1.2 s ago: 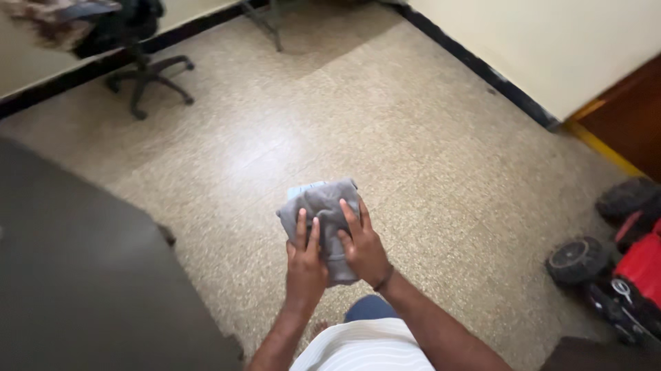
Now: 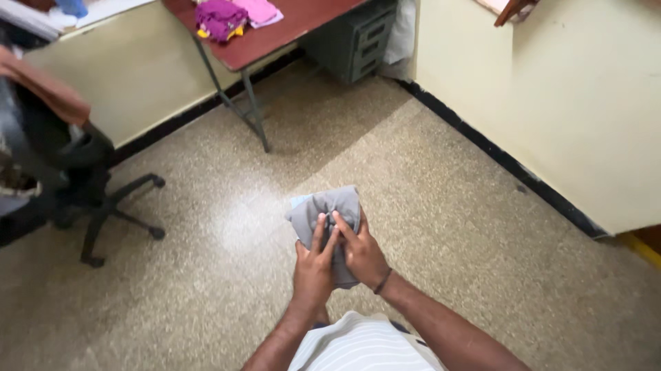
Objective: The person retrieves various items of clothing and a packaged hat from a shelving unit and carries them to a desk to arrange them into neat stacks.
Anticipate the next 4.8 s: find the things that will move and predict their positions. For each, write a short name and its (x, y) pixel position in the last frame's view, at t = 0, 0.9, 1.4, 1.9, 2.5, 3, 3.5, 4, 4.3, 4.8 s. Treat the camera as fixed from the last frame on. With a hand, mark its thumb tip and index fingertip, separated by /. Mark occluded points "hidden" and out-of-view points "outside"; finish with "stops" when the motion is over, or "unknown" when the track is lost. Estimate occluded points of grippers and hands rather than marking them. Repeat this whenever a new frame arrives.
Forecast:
folded grey garment: (326, 225) (353, 29) outside outside outside outside outside outside outside outside
light blue denim shorts: (299, 201) (331, 18) outside outside outside outside stops
left hand: (327, 265)/(337, 226) (351, 52)/(358, 27) outside outside outside outside outside outside outside outside
right hand: (345, 239)/(336, 213) (363, 32)/(360, 11) outside outside outside outside outside outside outside outside

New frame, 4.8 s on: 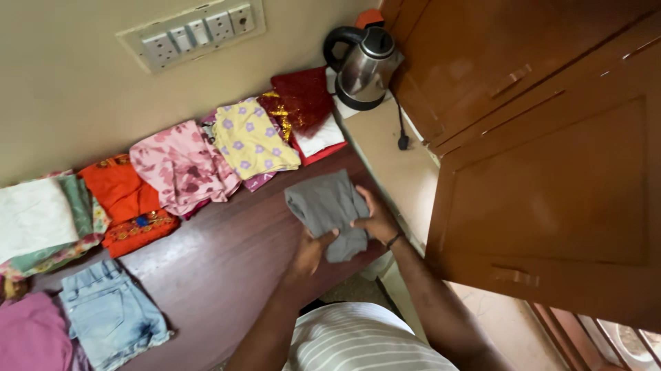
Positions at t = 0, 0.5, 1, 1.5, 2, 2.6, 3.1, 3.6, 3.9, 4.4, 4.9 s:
folded grey garment: (328, 212) (343, 188) stops
light blue denim shorts: (112, 314) (112, 314) (112, 314) (116, 309) (120, 306) (233, 278) (298, 237) (295, 208) stops
left hand: (335, 232)/(325, 212) (336, 221)/(331, 196) (226, 273)/(210, 255) (131, 351)/(120, 335) (83, 341)/(130, 323) (222, 280)/(234, 270) (277, 236)/(274, 219) (297, 238)/(284, 219) (297, 237)/(283, 215) (283, 272)/(266, 244) outside
right hand: (353, 226)/(356, 189) (341, 215)/(341, 191) (273, 240)/(269, 225) (149, 291)/(156, 274) (140, 295)/(136, 293) (263, 272)/(246, 256) (308, 220)/(307, 212) (299, 237)/(293, 211) (297, 232)/(292, 205) (292, 254)/(286, 229) outside

